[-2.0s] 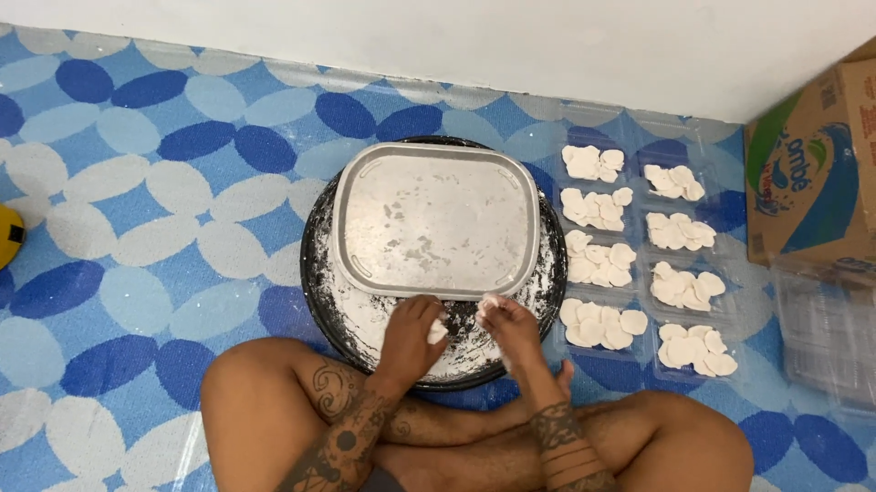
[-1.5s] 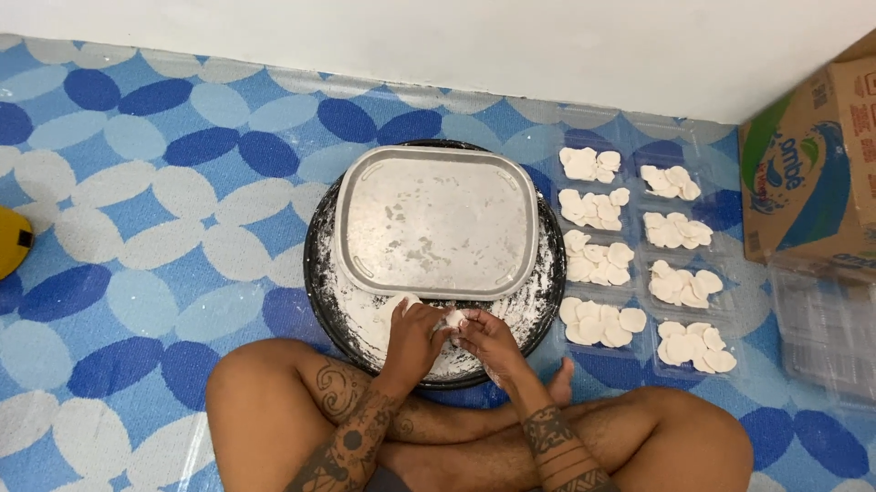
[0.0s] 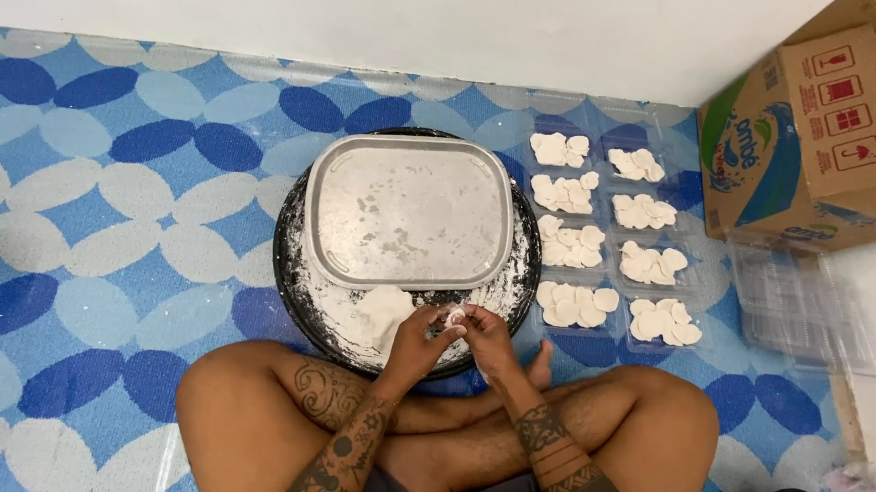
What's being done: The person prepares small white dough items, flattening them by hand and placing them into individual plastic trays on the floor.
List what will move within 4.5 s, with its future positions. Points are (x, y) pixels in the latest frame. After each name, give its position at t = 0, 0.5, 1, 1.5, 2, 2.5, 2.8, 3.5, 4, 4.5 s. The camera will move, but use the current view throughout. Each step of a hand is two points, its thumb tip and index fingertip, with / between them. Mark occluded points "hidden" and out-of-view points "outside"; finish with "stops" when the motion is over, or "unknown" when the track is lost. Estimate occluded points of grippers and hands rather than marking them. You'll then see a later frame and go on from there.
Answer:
small white dough disc: (456, 317) (443, 316) (444, 317) (447, 320) (453, 317) (441, 318) (438, 317) (443, 312) (443, 320) (445, 321)
left hand: (463, 327)/(452, 307) (443, 314)/(451, 322) (446, 325)/(439, 310) (448, 320)/(444, 330) (446, 315)/(451, 323) (445, 318)/(437, 303) (439, 313)/(437, 315) (443, 324)/(439, 315) (440, 312)/(441, 314) (439, 311)/(444, 315)
right hand: (455, 312)/(452, 306) (447, 320)/(445, 305) (451, 323)/(448, 313) (455, 308)/(452, 313) (458, 306)/(453, 304) (442, 319)/(444, 323) (441, 318)/(441, 319) (452, 318)/(457, 298) (447, 322)/(453, 300) (452, 317)/(453, 313)

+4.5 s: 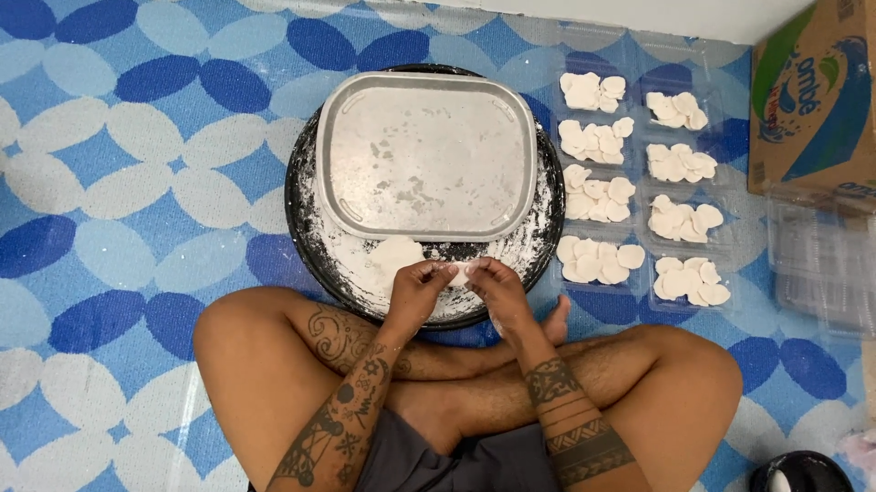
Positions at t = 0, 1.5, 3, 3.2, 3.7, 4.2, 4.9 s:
small white dough disc: (460, 275) (460, 270) (372, 93) stops
small white dough disc: hidden hidden hidden hidden (426, 269) (497, 234) (450, 268)
large white dough lump: (396, 260) (396, 260) (396, 260) (414, 258) (402, 254) (410, 264) (391, 254)
left hand: (454, 264)/(459, 267) (448, 263)/(453, 270) (411, 245)/(409, 231) (410, 267)/(418, 242) (426, 301)/(430, 251) (426, 273)/(421, 256) (452, 287)/(447, 257)
right hand: (468, 271)/(468, 267) (467, 270)/(473, 254) (436, 240)/(438, 236) (419, 281)/(429, 255) (420, 276)/(422, 261) (485, 243)/(486, 243) (461, 259)/(457, 263)

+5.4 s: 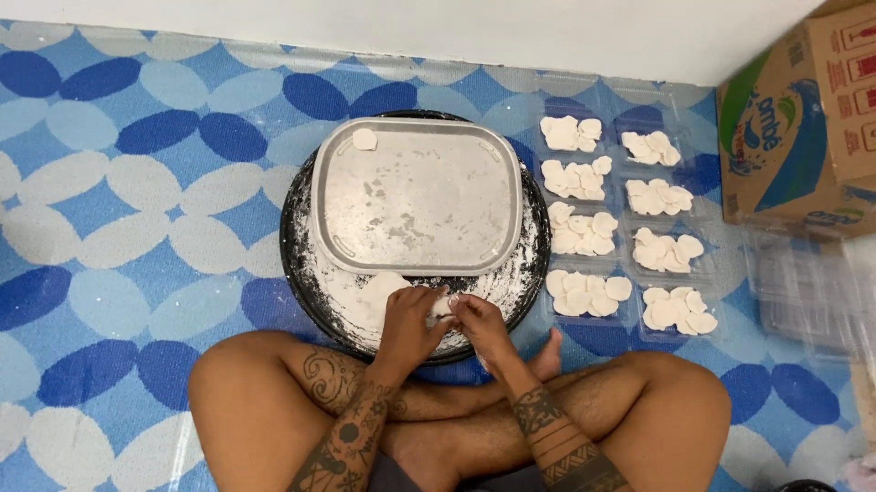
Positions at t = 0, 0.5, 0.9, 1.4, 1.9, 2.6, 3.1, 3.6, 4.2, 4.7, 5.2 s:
small white dough disc: (443, 306) (463, 286) (391, 278) (438, 301) (450, 311) (447, 309) (454, 298) (445, 305) (450, 309) (446, 318) (447, 308)
left hand: (447, 318)/(446, 297) (397, 287)/(388, 280) (399, 294)/(388, 271) (442, 306)/(435, 303) (438, 298)/(443, 313) (439, 303)/(441, 319) (442, 297)/(446, 298) (449, 302)/(439, 303) (433, 300)/(443, 308) (440, 301)/(444, 305) (443, 310)/(441, 295)
right hand: (451, 302)/(447, 303) (442, 292)/(450, 285) (411, 306)/(406, 296) (443, 318)/(449, 298) (456, 310)/(457, 300) (447, 311)/(448, 305) (464, 298)/(459, 288) (449, 309)/(450, 297) (457, 302)/(454, 299) (452, 304)/(449, 303) (454, 308)/(459, 292)

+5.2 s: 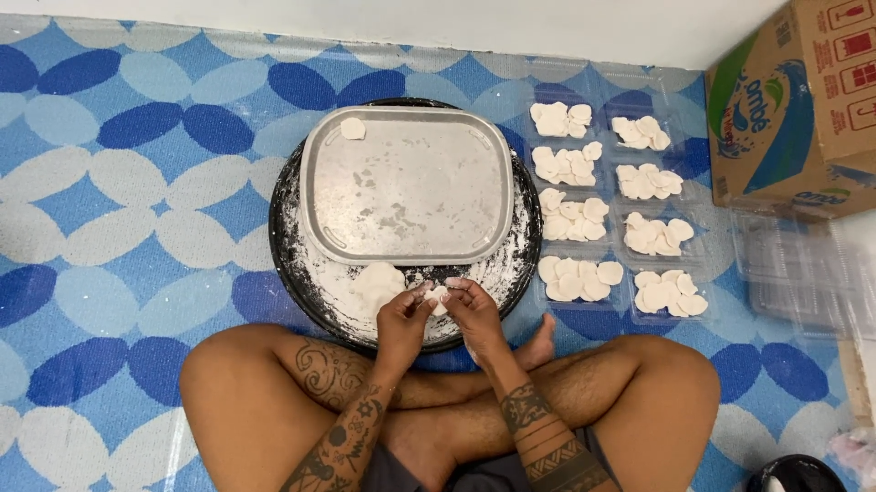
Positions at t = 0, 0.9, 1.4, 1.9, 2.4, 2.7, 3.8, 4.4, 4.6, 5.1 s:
left hand: (434, 298)/(432, 283) (425, 292)/(422, 280) (423, 292)/(426, 294) (431, 287)/(435, 292) (426, 291)/(426, 293) (432, 293)/(432, 304) (438, 295)/(430, 289) (450, 310)/(435, 294) (447, 311)/(433, 296) (442, 298)/(439, 299)
right hand: (445, 296)/(450, 280) (444, 295)/(444, 294) (445, 292)/(438, 286) (438, 300)/(440, 294) (441, 300)/(444, 284) (448, 292)/(443, 294) (446, 293)/(451, 278) (460, 283)/(449, 287) (443, 292)/(440, 294) (447, 292)/(444, 299)

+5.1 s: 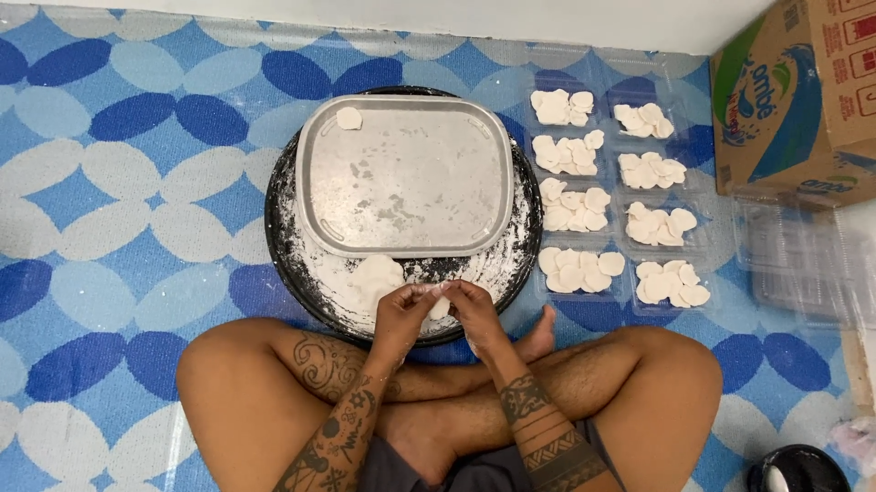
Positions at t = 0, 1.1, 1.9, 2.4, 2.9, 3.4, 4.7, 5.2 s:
small white dough disc: (439, 305) (443, 289) (422, 250) (374, 125) stops
small white dough disc: hidden hidden hidden hidden hidden (409, 285) (429, 287) (436, 283)
left hand: (441, 291)/(438, 292) (423, 283)/(434, 290) (399, 255)/(388, 238) (372, 243)/(365, 238) (380, 266)/(382, 251) (404, 305)/(400, 276) (425, 284)/(425, 290) (422, 280)/(437, 285)
right hand: (446, 285)/(443, 292) (447, 281)/(444, 282) (419, 249)/(420, 244) (384, 141)/(384, 141) (407, 286)/(413, 270) (408, 293)/(405, 277) (441, 284)/(433, 284) (449, 278)/(443, 283)

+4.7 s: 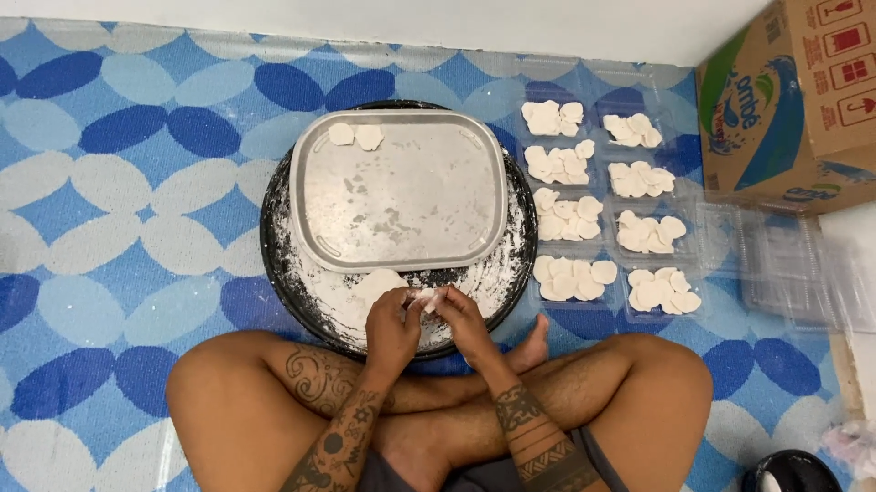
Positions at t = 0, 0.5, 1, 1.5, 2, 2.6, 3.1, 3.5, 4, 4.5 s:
left hand: (422, 296)/(421, 302) (418, 291)/(433, 297) (437, 308)/(435, 305) (431, 307)/(435, 296) (423, 300)/(427, 301) (428, 299)/(433, 311) (433, 301)/(426, 308) (436, 306)/(418, 289) (423, 298)/(423, 309) (421, 301)/(429, 302)
right hand: (437, 295)/(429, 295) (445, 289)/(439, 294) (447, 290)/(446, 293) (455, 287)/(445, 287) (434, 297)/(434, 302) (440, 293)/(437, 299) (433, 301)/(434, 288) (436, 301)/(432, 291) (431, 302)/(433, 303) (443, 285)/(433, 289)

